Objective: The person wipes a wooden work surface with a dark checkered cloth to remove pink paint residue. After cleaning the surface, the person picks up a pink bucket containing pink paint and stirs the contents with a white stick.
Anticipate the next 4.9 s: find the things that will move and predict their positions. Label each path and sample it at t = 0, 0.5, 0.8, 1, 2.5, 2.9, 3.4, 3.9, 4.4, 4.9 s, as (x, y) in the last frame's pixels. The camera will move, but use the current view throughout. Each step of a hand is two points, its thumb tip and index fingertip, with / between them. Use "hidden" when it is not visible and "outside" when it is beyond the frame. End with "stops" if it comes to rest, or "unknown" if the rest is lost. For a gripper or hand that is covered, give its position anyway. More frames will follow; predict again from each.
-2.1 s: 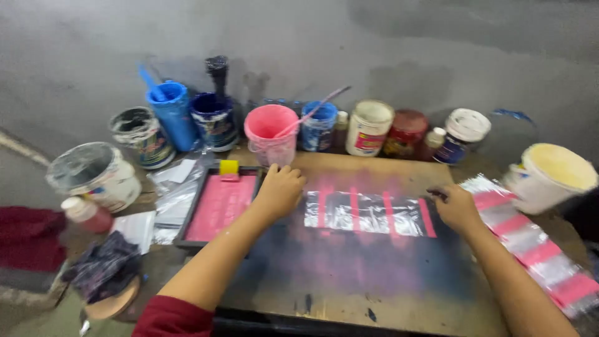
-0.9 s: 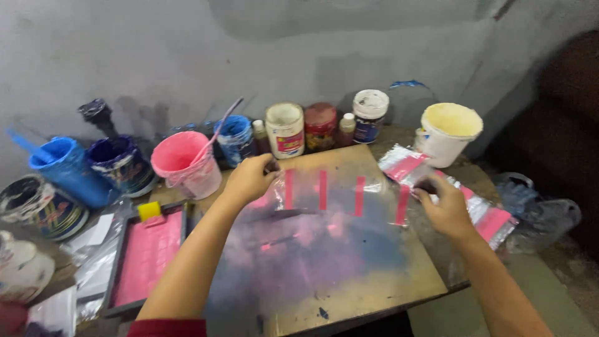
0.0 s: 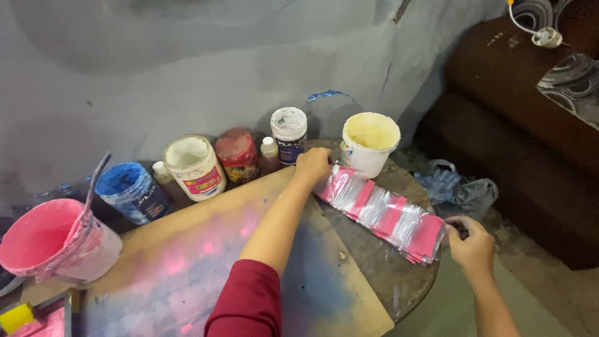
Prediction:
clear plastic sheet with pink stripes: (381, 212) (379, 218) (356, 244) stops
dark checkered cloth: outside outside outside outside (111, 286) (280, 223) (281, 208) (287, 189) stops
left hand: (325, 166)/(328, 165) (307, 177)/(308, 161) (251, 219)/(251, 203) (187, 267)/(183, 246) (95, 309)/(74, 275) (229, 247)/(231, 231) (234, 269)/(253, 252) (241, 223)/(249, 218) (230, 240)/(248, 232) (232, 233)/(250, 223)
right hand: (450, 227)/(447, 224) (434, 224)/(434, 211) (344, 234)/(334, 223) (280, 266)/(265, 259) (139, 273)/(117, 254) (298, 183)/(299, 159) (271, 248)/(264, 247) (279, 217)/(261, 215) (279, 224)/(262, 227) (279, 218)/(263, 223)

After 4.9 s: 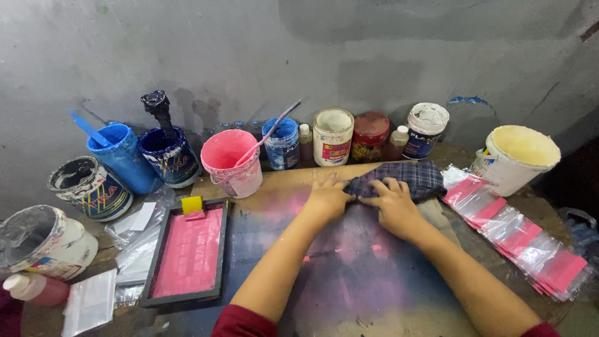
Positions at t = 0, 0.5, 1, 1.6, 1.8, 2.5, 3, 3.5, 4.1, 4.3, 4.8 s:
dark checkered cloth: (397, 180) (398, 180) (397, 181) (401, 182) (399, 180) (372, 186) (371, 185) (369, 187) (368, 185) (369, 187) (355, 188)
left hand: (339, 202)/(354, 200) (344, 202)/(359, 198) (344, 204)/(356, 205) (348, 208)/(363, 209) (347, 201)/(361, 197) (305, 200)/(310, 198) (304, 205)/(309, 205) (308, 211)/(314, 210) (305, 204)/(309, 204) (308, 206)/(312, 203) (294, 209)/(296, 207)
right hand: (382, 205)/(363, 204) (387, 206)/(367, 204) (385, 207)/(366, 208) (389, 207)/(371, 210) (391, 203)/(372, 200) (343, 197)/(324, 199) (345, 206)/(327, 209) (347, 222)/(341, 222) (349, 214)/(339, 210) (350, 216)/(342, 215) (329, 215)/(318, 220)

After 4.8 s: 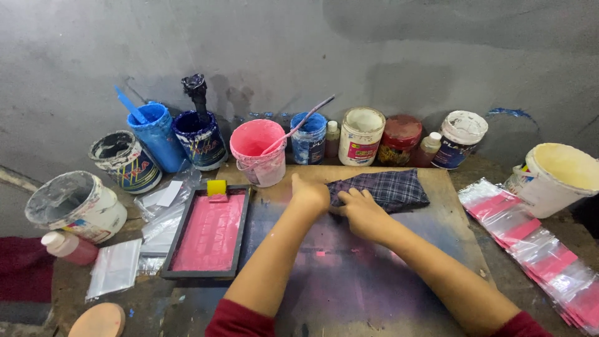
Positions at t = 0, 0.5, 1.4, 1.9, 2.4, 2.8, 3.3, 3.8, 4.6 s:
dark checkered cloth: (380, 190) (366, 190) (369, 189) (368, 189) (370, 188) (368, 189) (365, 211) (362, 209) (357, 216)
left hand: (315, 203)/(317, 202) (296, 207)/(300, 208) (307, 208)/(315, 211) (307, 210)/(313, 211) (314, 197)/(317, 197) (309, 207)/(312, 211) (316, 262)/(319, 259) (312, 245)/(313, 245) (323, 258)/(318, 250)
right hand: (350, 214)/(339, 218) (341, 207)/(323, 209) (351, 205)/(333, 211) (352, 210)/(336, 214) (347, 202)/(330, 198) (355, 211)/(334, 211) (367, 249)/(359, 258) (361, 250)/(355, 247) (364, 251)/(356, 260)

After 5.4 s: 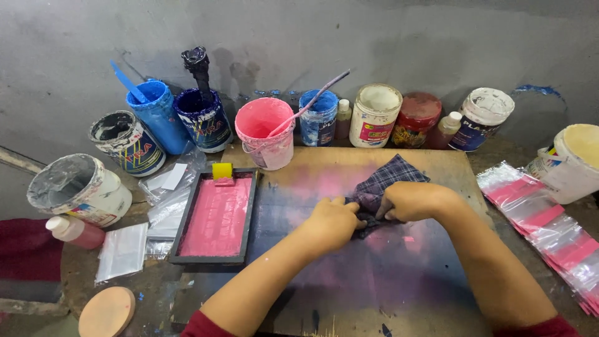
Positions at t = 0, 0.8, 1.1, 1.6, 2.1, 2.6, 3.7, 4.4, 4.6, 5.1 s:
dark checkered cloth: (382, 188) (382, 182) (383, 191) (391, 186) (397, 190) (400, 187) (399, 187) (398, 188) (399, 188) (396, 160)
left hand: (341, 232)/(357, 229) (346, 232)/(367, 223) (341, 246)/(360, 249) (369, 237)/(383, 231) (376, 242)/(392, 242) (379, 241)/(398, 250) (383, 240)/(401, 249) (390, 252)/(406, 258) (395, 251)/(414, 248) (383, 191)/(395, 185)
right hand: (386, 216)/(382, 217) (375, 211)/(382, 204) (376, 248)/(382, 230) (402, 225)/(401, 216) (411, 243)/(404, 223) (418, 239)/(407, 224) (407, 239)/(399, 232) (408, 233)/(414, 231) (413, 224)/(421, 227) (404, 174)/(402, 172)

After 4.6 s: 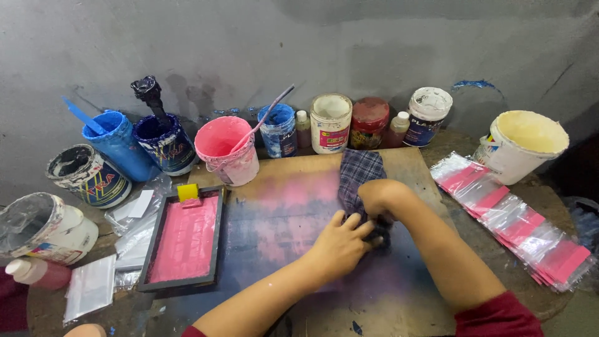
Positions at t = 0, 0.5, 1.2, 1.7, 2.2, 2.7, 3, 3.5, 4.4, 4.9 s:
dark checkered cloth: (359, 186) (357, 160) (364, 177) (323, 176) (309, 191) (307, 199) (311, 186) (319, 186) (314, 206) (302, 215)
left hand: (363, 246)/(380, 241) (349, 190)/(360, 184) (354, 223)/(370, 221) (280, 209)/(291, 204) (271, 230)/(282, 230) (278, 232)/(293, 229) (282, 226)/(294, 222) (295, 229)/(295, 216) (294, 265)/(300, 262) (282, 212)/(296, 206)
right hand: (377, 219)/(384, 220) (366, 172)/(365, 171) (383, 213)/(383, 208) (311, 213)/(298, 201) (319, 232)/(295, 233) (322, 229)/(311, 230) (324, 221)/(313, 221) (307, 222)/(302, 208) (300, 262)/(308, 253) (306, 240)/(298, 240)

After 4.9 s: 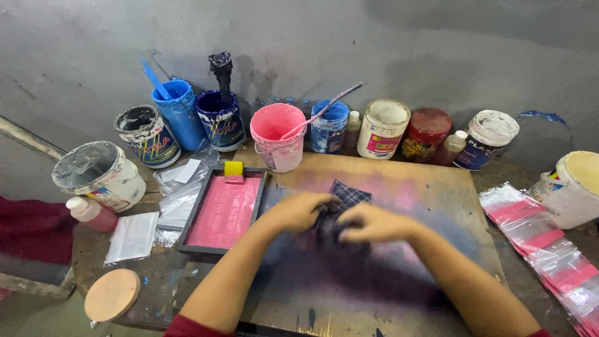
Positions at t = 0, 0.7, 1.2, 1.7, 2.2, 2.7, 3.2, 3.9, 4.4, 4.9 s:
dark checkered cloth: (341, 213) (346, 204) (351, 187) (353, 202) (376, 175) (390, 204) (341, 261) (355, 236) (343, 185) (357, 282)
left hand: (322, 206)/(335, 203) (319, 193)/(327, 187) (318, 178)/(326, 163) (330, 202)/(338, 201) (313, 205)/(324, 199) (310, 204)/(323, 195) (327, 216)/(335, 220) (329, 235)/(342, 239) (308, 206)/(324, 193) (322, 269)/(325, 291)
right hand: (341, 239)/(332, 237) (357, 241)/(349, 229) (363, 189)/(360, 176) (370, 194)/(355, 181) (374, 196)/(368, 176) (390, 237)/(396, 219) (361, 278)/(341, 274) (373, 250)/(354, 246) (349, 203)/(335, 195) (372, 295)/(355, 297)

